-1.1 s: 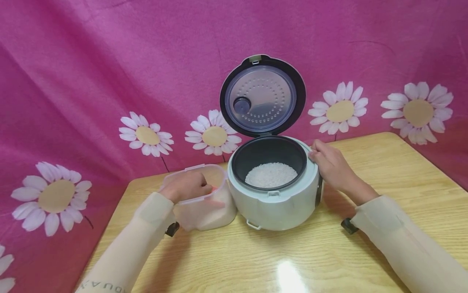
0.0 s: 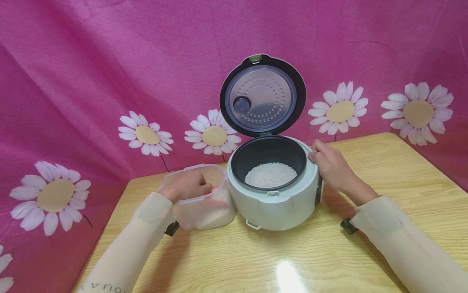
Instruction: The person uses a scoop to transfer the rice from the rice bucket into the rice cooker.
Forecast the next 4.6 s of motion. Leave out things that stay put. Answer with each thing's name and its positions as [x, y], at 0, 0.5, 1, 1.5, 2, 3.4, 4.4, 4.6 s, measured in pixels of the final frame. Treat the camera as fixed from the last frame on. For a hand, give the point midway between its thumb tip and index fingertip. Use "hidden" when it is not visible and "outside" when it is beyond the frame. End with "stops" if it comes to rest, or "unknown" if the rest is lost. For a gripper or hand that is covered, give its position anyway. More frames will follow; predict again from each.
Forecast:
pink plastic rice scoop: [212, 195] [212, 192] [210, 188] [208, 185] [206, 182] [202, 165] [230, 150] [235, 148]
left hand: [207, 190] [207, 189] [206, 186] [201, 184] [195, 180] [186, 164] [216, 151] [223, 149]

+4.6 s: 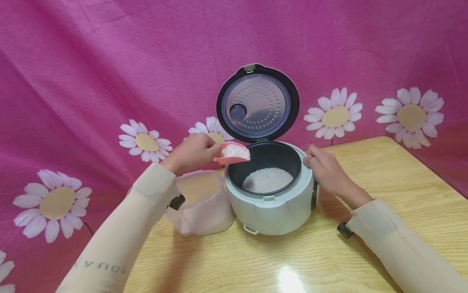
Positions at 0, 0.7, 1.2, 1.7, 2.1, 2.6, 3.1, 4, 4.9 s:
pink plastic rice scoop: [232, 153] [242, 152] [244, 149] [243, 147] [240, 147] [224, 149] [209, 152] [182, 173] [181, 189]
left hand: [220, 154] [229, 152] [230, 147] [231, 145] [227, 145] [210, 147] [193, 152] [170, 171] [172, 183]

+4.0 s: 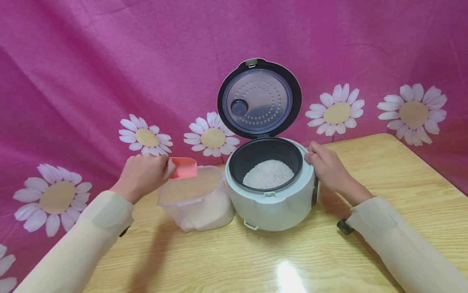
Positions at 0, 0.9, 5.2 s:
pink plastic rice scoop: [183, 168] [182, 184] [185, 216]
left hand: [170, 167] [173, 179] [192, 189]

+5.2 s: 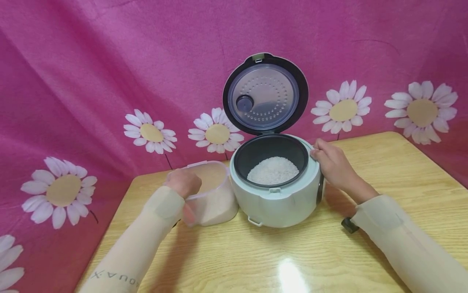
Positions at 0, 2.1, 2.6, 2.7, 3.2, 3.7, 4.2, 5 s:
pink plastic rice scoop: [189, 212] hidden hidden hidden [198, 206] [207, 198] [210, 194] [214, 193]

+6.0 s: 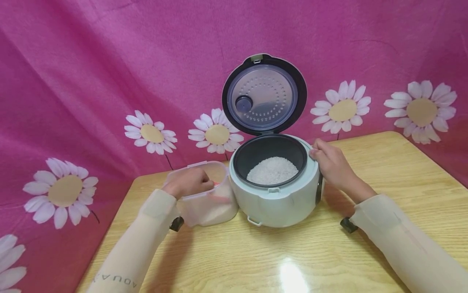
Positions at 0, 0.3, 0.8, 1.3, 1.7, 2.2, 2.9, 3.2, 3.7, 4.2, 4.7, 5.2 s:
pink plastic rice scoop: [216, 191] [215, 188] [214, 184] [211, 181] [209, 178] [204, 172] [197, 168] [198, 158] [211, 149] [223, 151] [227, 153] [228, 151]
left hand: [211, 187] [210, 187] [209, 183] [205, 179] [200, 177] [194, 174] [184, 169] [184, 161] [198, 151] [212, 151] [216, 151] [214, 146]

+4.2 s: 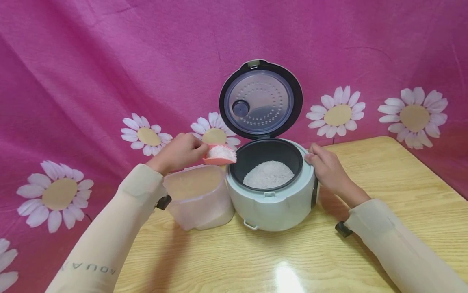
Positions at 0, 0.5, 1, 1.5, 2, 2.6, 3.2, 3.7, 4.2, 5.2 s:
pink plastic rice scoop: [219, 155] [224, 157] [225, 154] [225, 152] [226, 150] [217, 153] [198, 159] [189, 166] [184, 179] [190, 193]
left hand: [208, 154] [213, 154] [211, 150] [213, 146] [217, 146] [205, 148] [185, 154] [176, 163] [175, 175] [189, 189]

